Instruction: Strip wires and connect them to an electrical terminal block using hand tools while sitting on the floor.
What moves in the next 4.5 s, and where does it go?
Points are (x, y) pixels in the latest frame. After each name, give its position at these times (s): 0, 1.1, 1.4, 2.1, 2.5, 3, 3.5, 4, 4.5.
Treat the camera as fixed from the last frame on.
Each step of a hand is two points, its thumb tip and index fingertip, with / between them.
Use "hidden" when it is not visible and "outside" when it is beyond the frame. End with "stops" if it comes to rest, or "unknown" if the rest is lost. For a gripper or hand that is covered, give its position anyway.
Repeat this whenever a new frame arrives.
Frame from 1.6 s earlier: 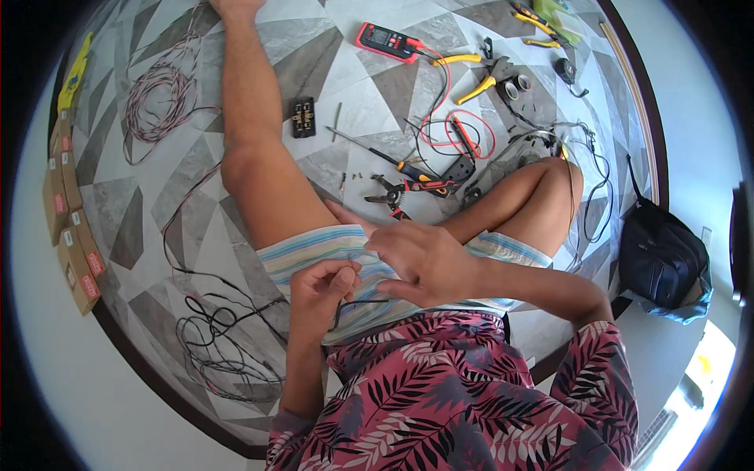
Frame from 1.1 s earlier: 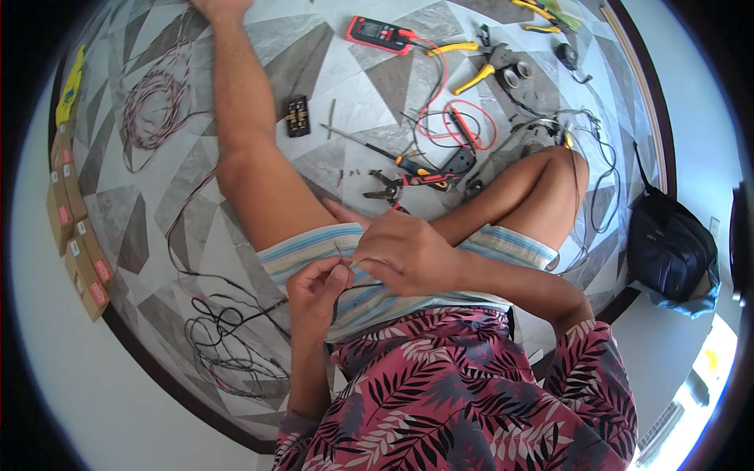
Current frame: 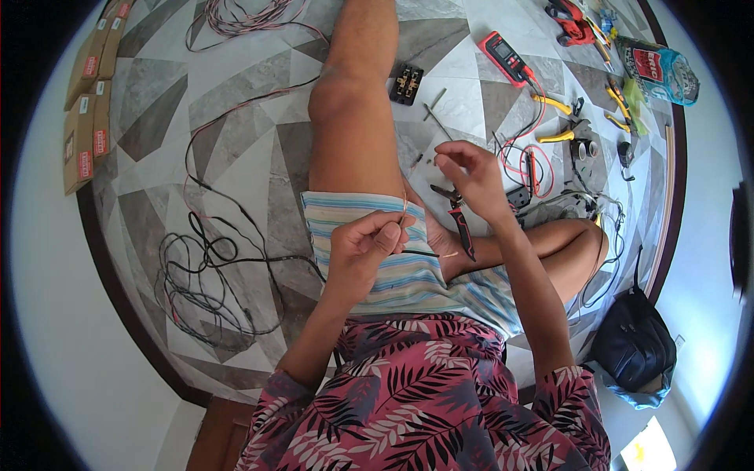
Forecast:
left hand: (396, 230)/(409, 218) (399, 225)/(409, 211) (405, 232)/(416, 221) (408, 226)/(418, 213) (404, 222)/(414, 210) (409, 229)/(419, 221) (410, 238)/(423, 239) (399, 231)/(412, 230) (406, 233)/(411, 223)
right hand: (439, 166)/(439, 155) (442, 211)/(440, 200) (436, 207)/(428, 192) (431, 230)/(432, 191) (430, 236)/(435, 208) (438, 212)/(435, 212) (456, 235)/(427, 213) (460, 220)/(458, 191) (431, 244)/(425, 230)

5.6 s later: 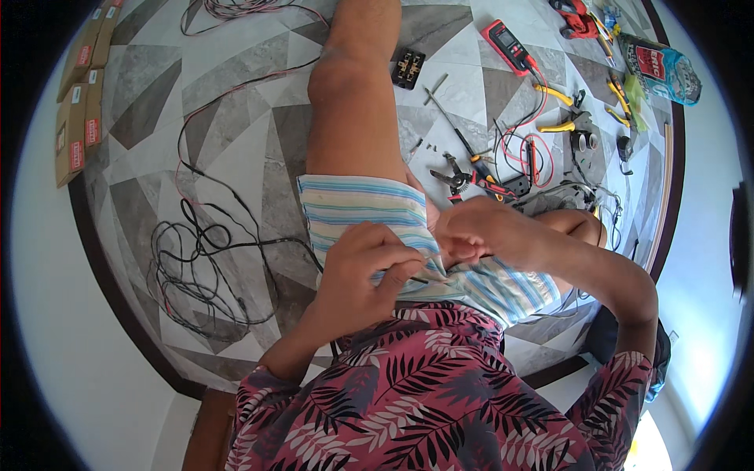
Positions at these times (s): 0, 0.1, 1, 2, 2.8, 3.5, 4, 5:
black electrical cable with stripped ends: (410, 278) (407, 283) (395, 273) (406, 276) (408, 260) (387, 298) (379, 296) (375, 297)
left hand: (414, 264)/(415, 258) (414, 269)/(414, 267) (395, 243)/(409, 240) (407, 256)/(409, 236) (404, 259)/(404, 241) (394, 266)/(411, 260) (414, 311)/(418, 298) (412, 302)/(418, 298)
right hand: (447, 248)/(440, 240) (454, 229)/(443, 222) (448, 261)/(441, 246) (431, 253)/(432, 238) (420, 260)/(416, 252) (441, 258)/(426, 243) (446, 291)/(448, 287) (443, 314)/(451, 308)

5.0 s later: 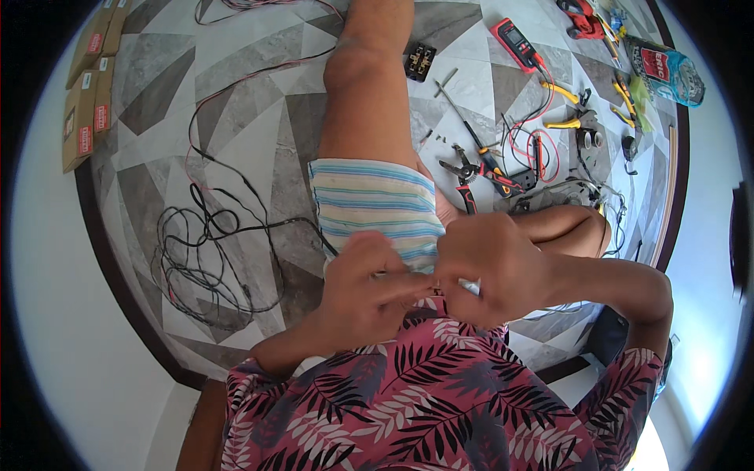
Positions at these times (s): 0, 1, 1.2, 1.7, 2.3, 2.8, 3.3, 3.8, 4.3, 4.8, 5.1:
black electrical cable with stripped ends: (384, 276) (414, 286) (408, 280) (414, 246) (412, 284) (388, 292) (405, 271) (414, 274) (420, 279) (400, 274) (412, 272)
left hand: (421, 282)/(427, 277) (417, 265)/(418, 248) (410, 251)/(414, 237) (405, 260)/(416, 247) (416, 271)/(424, 274) (420, 300)/(421, 289) (412, 294)/(413, 282) (420, 282)/(413, 269) (417, 261)/(426, 260) (438, 287)/(438, 288) (421, 264)/(422, 252)
right hand: (452, 294)/(460, 288) (433, 267)/(435, 262) (447, 261)/(447, 241) (452, 261)/(443, 248) (454, 260)/(440, 246) (458, 289)/(456, 279) unknown

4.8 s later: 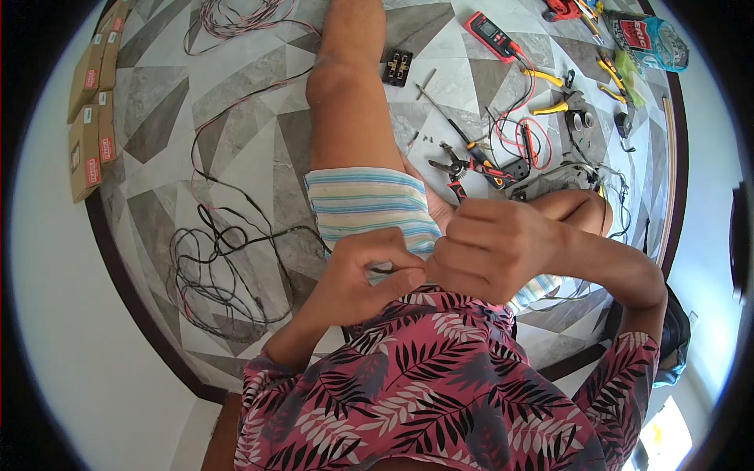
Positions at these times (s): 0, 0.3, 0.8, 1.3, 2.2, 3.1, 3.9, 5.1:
black electrical cable with stripped ends: (386, 271) (401, 268) (411, 246) (387, 279) (390, 230) (415, 243) (397, 252) (406, 260)
small brass terminal screw: (426, 138) (426, 138) (426, 138) (426, 138) (425, 140) (415, 215) (428, 232) (437, 252)
left hand: (423, 280)/(425, 281) (408, 260)/(409, 248) (408, 251)/(414, 240) (401, 274)/(409, 272) (378, 204)/(384, 186) (415, 225)/(414, 212) (428, 244)/(424, 220) (438, 257)/(436, 236)
right hand: (460, 263)/(469, 257) (452, 255)/(451, 241) (437, 254)/(435, 238) (438, 273)/(426, 258) (436, 142)/(433, 133) (428, 216)/(428, 207) (441, 238)/(436, 227) (457, 252)/(451, 243)

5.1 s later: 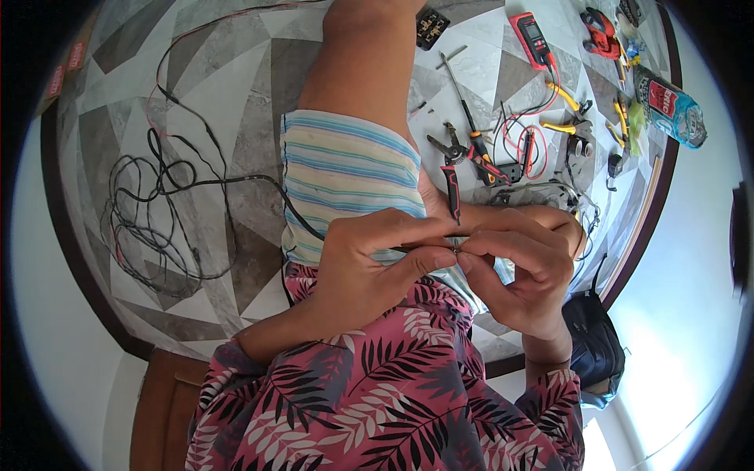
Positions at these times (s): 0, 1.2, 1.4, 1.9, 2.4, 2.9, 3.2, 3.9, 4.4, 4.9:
black electrical cable with stripped ends: (406, 248) (397, 272) (397, 273) (399, 272) (336, 240) (328, 224) (402, 237) (381, 248) (382, 253) (396, 241)
small brass terminal screw: (456, 251) (450, 273) (450, 274) (455, 274) (458, 269) (449, 244) (443, 239) (435, 245) (439, 248) (441, 238)
left hand: (445, 253)/(450, 228) (437, 283)/(446, 267) (437, 285)/(448, 269) (449, 284)/(451, 264) (438, 269)/(446, 262) (417, 263)/(435, 243) (431, 250)/(434, 227) (425, 252)/(422, 245) (425, 257)/(428, 251) (431, 242)/(437, 247)
right hand: (469, 253)/(469, 243) (474, 280)/(468, 265) (478, 285)/(474, 268) (486, 292)/(474, 262) (476, 286)/(477, 256) (455, 251)/(457, 250) (456, 239)/(455, 241) (442, 265)/(436, 257) (462, 259)/(467, 244) (463, 260)/(461, 238)

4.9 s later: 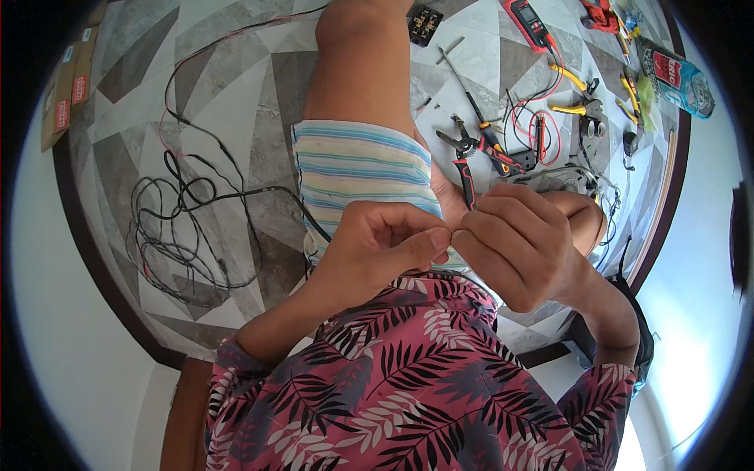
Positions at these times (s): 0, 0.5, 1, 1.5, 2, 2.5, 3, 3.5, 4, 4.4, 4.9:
black electrical cable with stripped ends: (406, 239) (332, 240) (397, 250) (410, 241) (431, 248) (404, 252) (430, 254) (436, 243) (437, 239) (423, 242) (429, 262)
small brass terminal screw: (451, 233) (453, 234) (455, 236) (453, 235) (443, 222) (454, 236) (443, 228) (461, 249) (469, 237) (468, 227) (446, 236)
left hand: (440, 238)/(449, 242) (431, 228)/(442, 222) (445, 238)/(450, 231) (446, 238)/(446, 227) (434, 233)/(432, 223) (446, 246)/(444, 246) (437, 239)/(432, 229) (448, 243)/(457, 247) (460, 244)/(464, 251) (464, 238)/(462, 222) (437, 241)/(439, 237)
right hand: (476, 253)/(470, 231) (456, 232)/(455, 226) (475, 233)/(481, 223) (478, 235)/(476, 230) (461, 234)/(449, 218) (482, 253)/(478, 236) (461, 236)/(454, 237) (492, 259)/(486, 237) (501, 255)/(491, 233) (483, 241)/(482, 233) (479, 251)/(468, 219)

